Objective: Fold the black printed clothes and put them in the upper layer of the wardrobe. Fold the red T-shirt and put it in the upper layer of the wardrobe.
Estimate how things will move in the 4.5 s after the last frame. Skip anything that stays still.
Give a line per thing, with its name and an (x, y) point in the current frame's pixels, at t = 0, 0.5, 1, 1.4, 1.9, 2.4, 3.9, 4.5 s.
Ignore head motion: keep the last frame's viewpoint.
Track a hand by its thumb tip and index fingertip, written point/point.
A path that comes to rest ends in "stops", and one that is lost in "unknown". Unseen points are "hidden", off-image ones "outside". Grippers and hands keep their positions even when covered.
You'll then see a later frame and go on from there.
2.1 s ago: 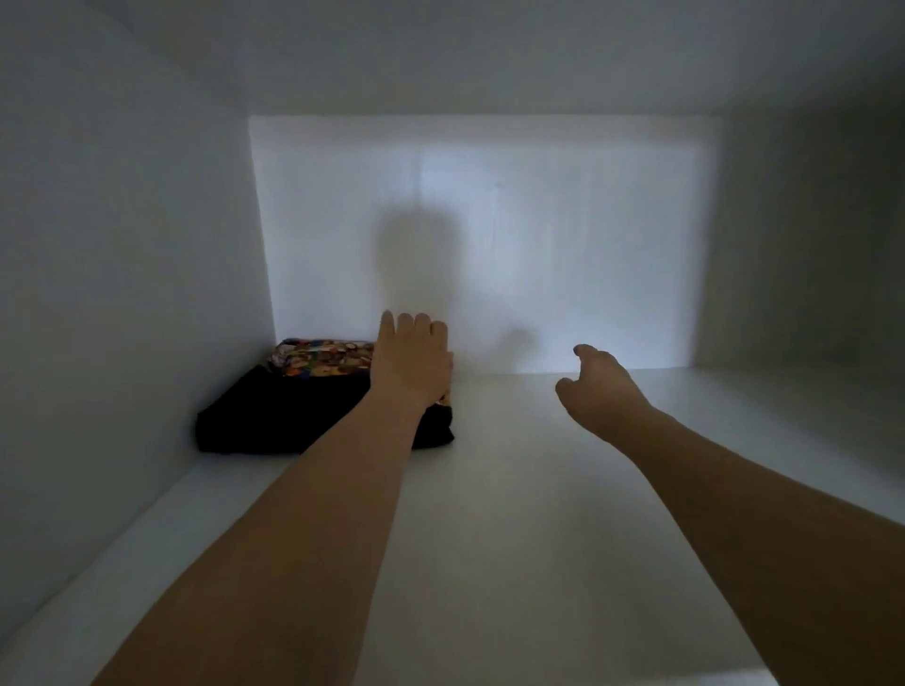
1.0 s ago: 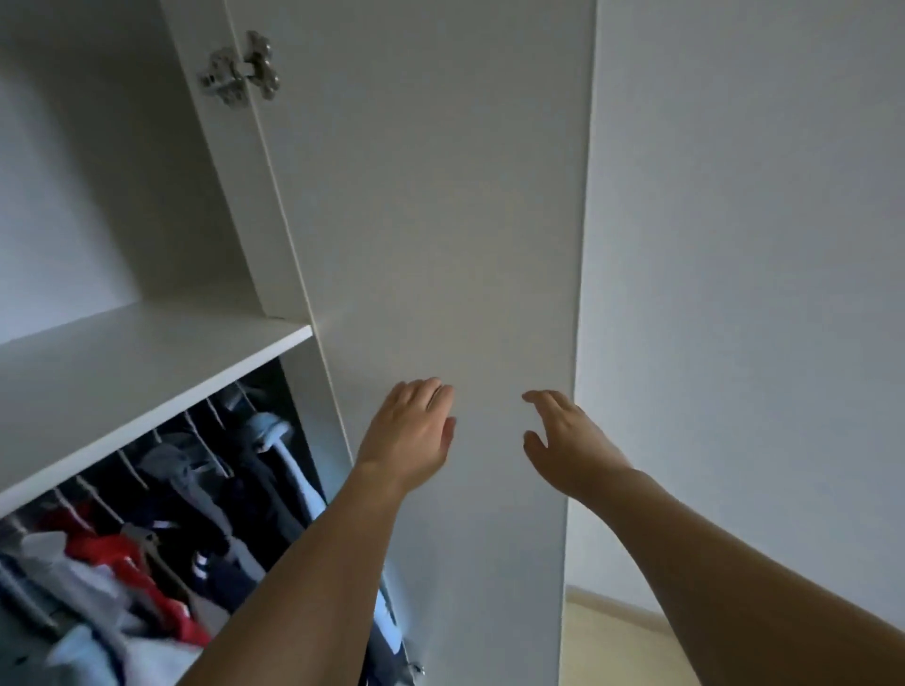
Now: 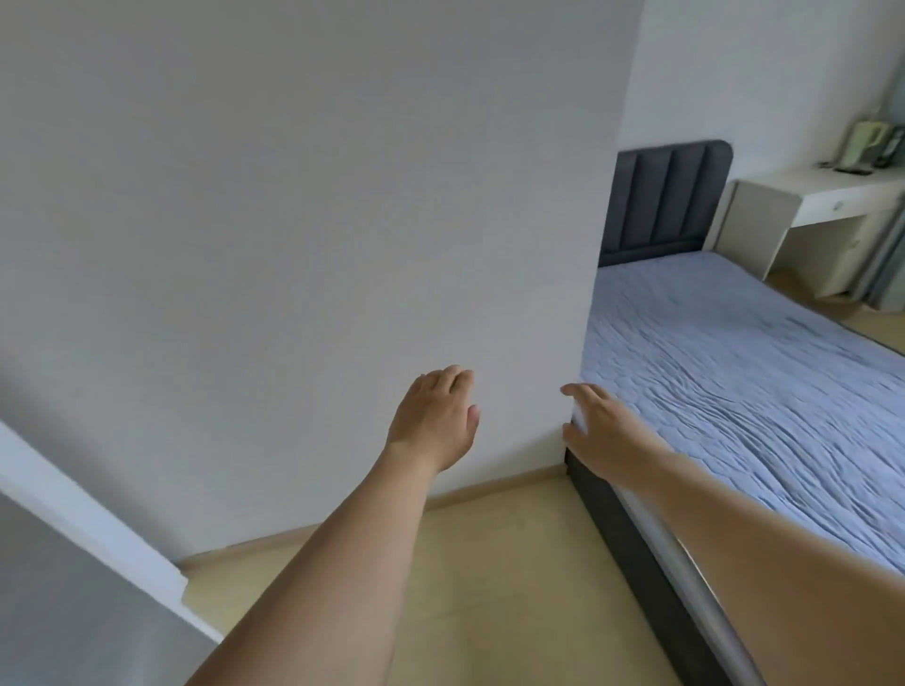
left hand: (475, 398)/(470, 371) (710, 424)/(684, 396) (830, 417)/(804, 396) outside outside outside outside outside
right hand: (566, 418)/(561, 382) (832, 446)/(809, 410) outside outside outside outside outside outside

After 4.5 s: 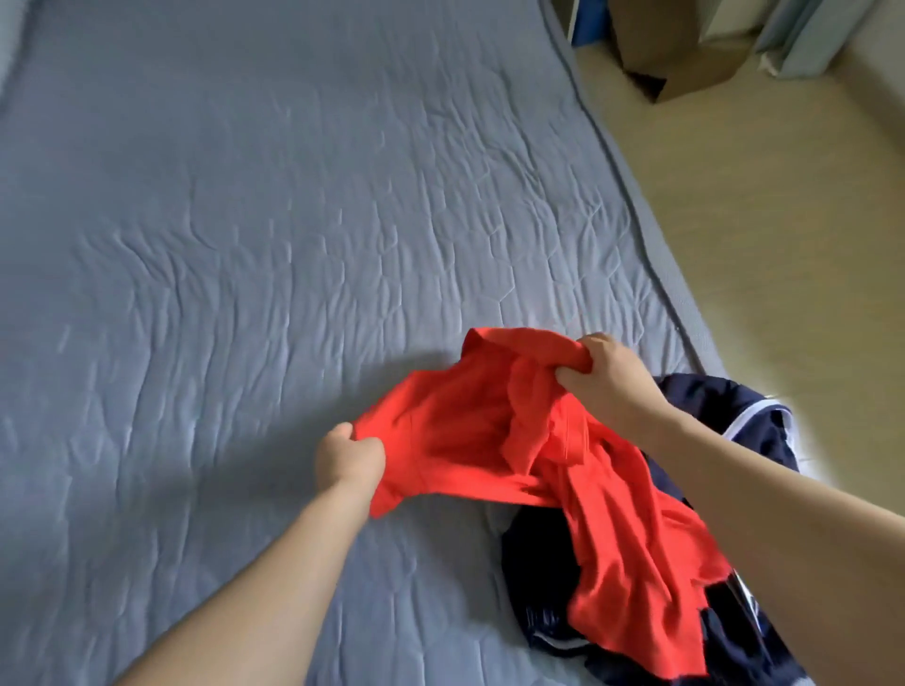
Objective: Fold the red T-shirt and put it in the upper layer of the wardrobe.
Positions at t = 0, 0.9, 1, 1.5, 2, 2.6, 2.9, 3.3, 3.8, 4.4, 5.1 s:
red polo T-shirt: (566, 460) outside outside outside outside (123, 593) (138, 571) (156, 558) (213, 533) (210, 532) (105, 647)
left hand: (363, 452)/(367, 452) outside outside outside outside (17, 521)/(25, 500) (88, 454)/(75, 454) (133, 407)/(129, 392) (184, 377)/(183, 372) (112, 661)/(115, 685) outside
right hand: (561, 370)/(578, 376) outside outside outside outside (203, 499)/(245, 470) (198, 444)/(220, 446) (227, 501)/(268, 467) (331, 405)/(324, 401) (305, 660)/(353, 635) outside

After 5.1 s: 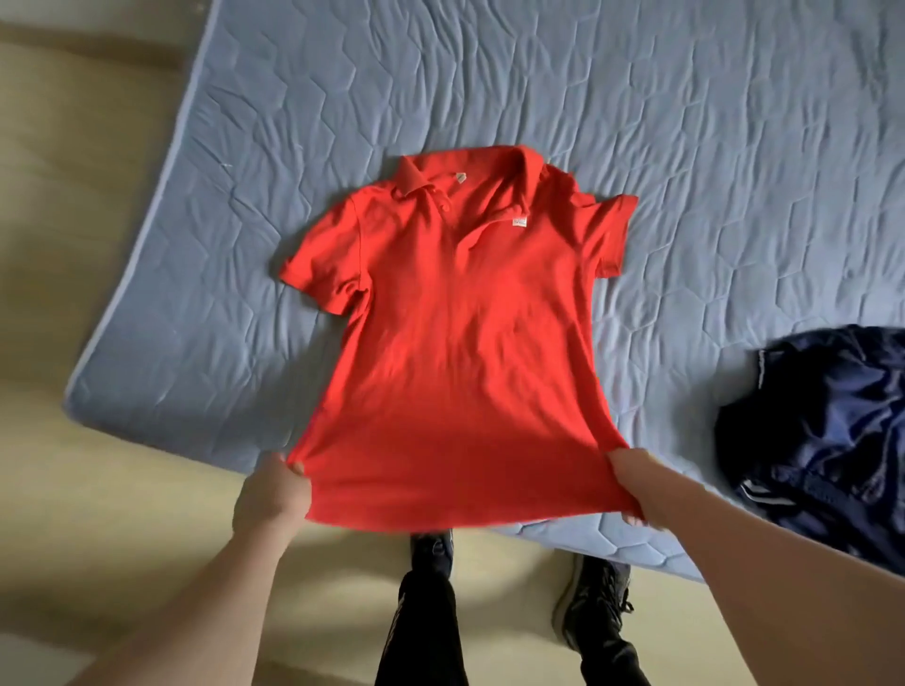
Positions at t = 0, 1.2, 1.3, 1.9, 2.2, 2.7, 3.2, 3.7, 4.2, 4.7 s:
red polo T-shirt: (460, 354) (392, 312) (395, 309) (420, 307) (448, 302) (468, 285) (465, 286) (463, 300) (469, 304) (500, 295)
left hand: (293, 463)/(289, 475) (258, 205)/(252, 208) (276, 214)/(258, 200) (271, 252)/(260, 228) (368, 200)/(364, 164) (406, 152)/(399, 157) (406, 170)/(407, 165) (418, 240)/(426, 196) (438, 230)/(435, 201) (549, 171)/(542, 177)
right hand: (609, 457)/(606, 472) (381, 244)/(385, 213) (386, 231)/(399, 213) (388, 212)/(390, 204) (501, 193)/(490, 150) (515, 133)/(519, 141) (489, 164)/(503, 159) (499, 239)/(500, 199) (523, 202)/(541, 179) (606, 198)/(624, 220)

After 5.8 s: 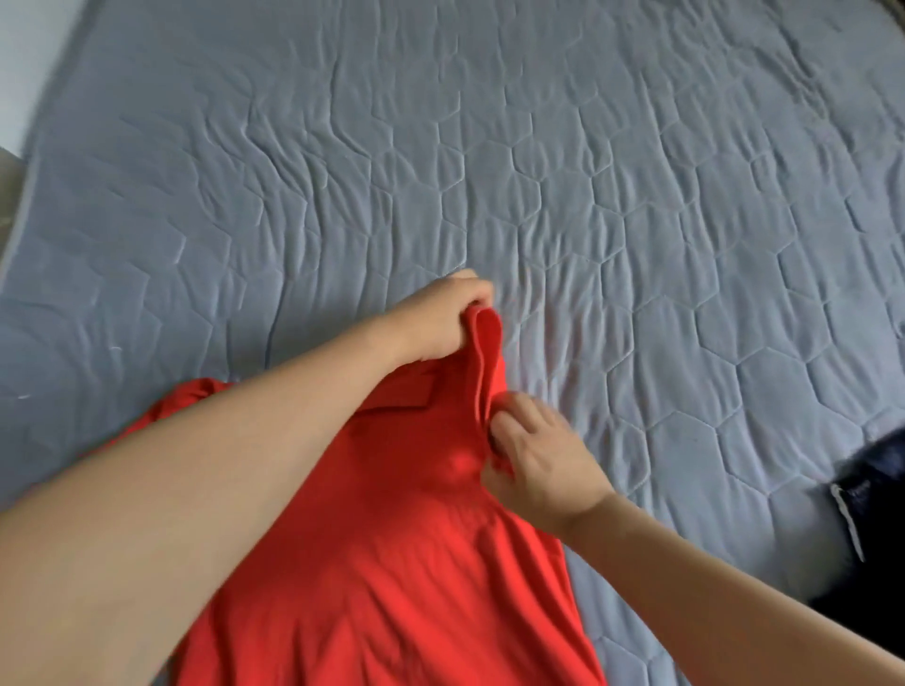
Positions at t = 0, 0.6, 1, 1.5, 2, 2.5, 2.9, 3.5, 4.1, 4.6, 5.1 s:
red polo T-shirt: (396, 537) (386, 547) (389, 551) (344, 552) (341, 542) (420, 513) (415, 542) (415, 542) (415, 542) (414, 552) (380, 519)
left hand: (471, 319)/(477, 325) (450, 360)/(464, 324) (424, 350)/(414, 299) (105, 512)/(87, 543) (76, 556)/(76, 545) (208, 501)/(212, 477) (243, 415)/(232, 379) (252, 410)/(240, 374) (205, 582)/(179, 559) outside outside
right hand: (492, 463)/(498, 449) (441, 470)/(455, 418) (453, 478)/(468, 418) (176, 415)/(161, 394) (147, 425)/(134, 429) (225, 383)/(242, 366) (267, 423)/(265, 373) (289, 417)/(292, 374) (288, 456)/(291, 401) outside (626, 566)/(570, 555)

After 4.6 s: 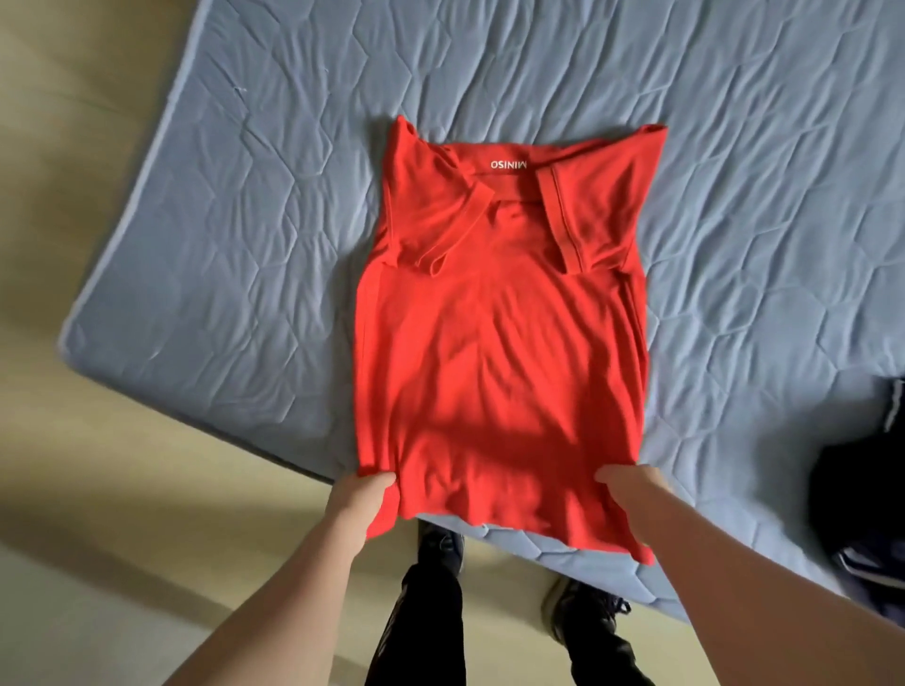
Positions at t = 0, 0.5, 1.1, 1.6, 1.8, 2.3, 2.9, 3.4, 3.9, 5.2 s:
red polo T-shirt: (505, 347) (517, 297) (519, 267) (521, 267) (517, 265) (516, 266) (556, 24) (549, 238) (548, 249) (578, 236)
left hand: (393, 474)/(379, 474) (336, 328)/(361, 330) (399, 151)/(369, 178) (393, 142)/(389, 161) (372, 134)/(365, 154) (416, 157)/(402, 187) outside (408, 317)/(425, 308) (398, 176)/(394, 180) (650, 57)/(622, 74)
right hand: (594, 480)/(602, 486) (763, 349)/(728, 327) (632, 165)/(672, 180) (686, 125)/(703, 104) (652, 138)/(669, 77) (615, 165)/(618, 139) outside (612, 316)/(609, 289) (519, 313)/(531, 284) (730, 219)/(718, 216)

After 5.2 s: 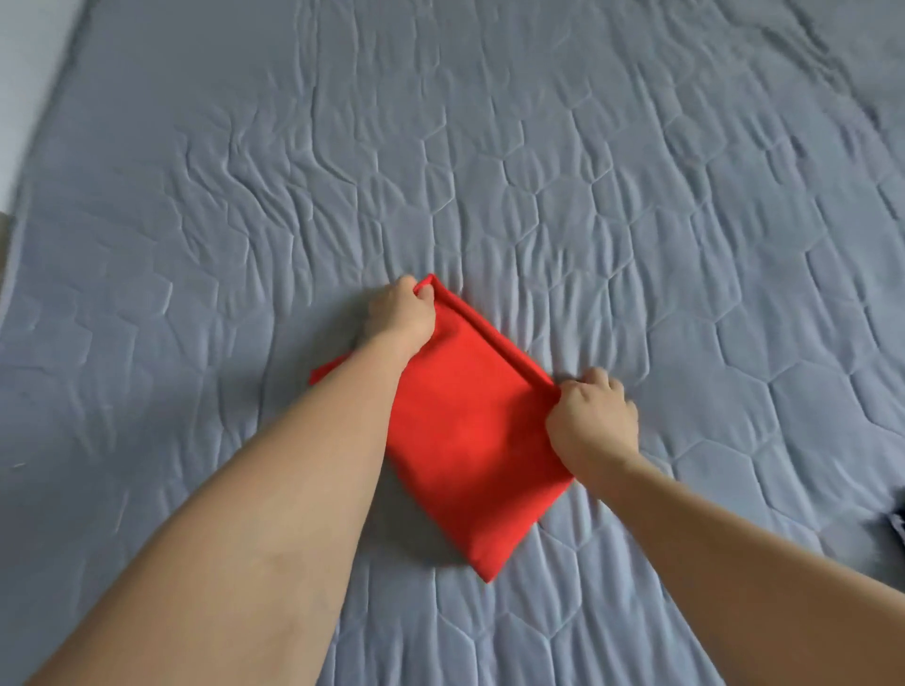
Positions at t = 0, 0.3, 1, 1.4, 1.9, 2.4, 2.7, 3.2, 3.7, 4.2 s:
red polo T-shirt: (467, 424) (476, 429) (476, 406) (462, 419) (484, 526) (535, 618) (552, 620) (544, 599) hidden hidden
left hand: (422, 283)/(411, 298) (437, 288)/(417, 304) (407, 301)/(378, 310) (391, 397)/(398, 410) (462, 578)/(470, 571) outside (461, 541)/(409, 506) (468, 479)/(462, 477) unknown
right hand: (574, 404)/(565, 395) (554, 388)/(570, 409) (564, 379)/(574, 403) (541, 393)/(562, 432) (565, 556)/(570, 569) (658, 667)/(649, 662) (630, 653)/(618, 665) (659, 608)/(649, 590) unknown

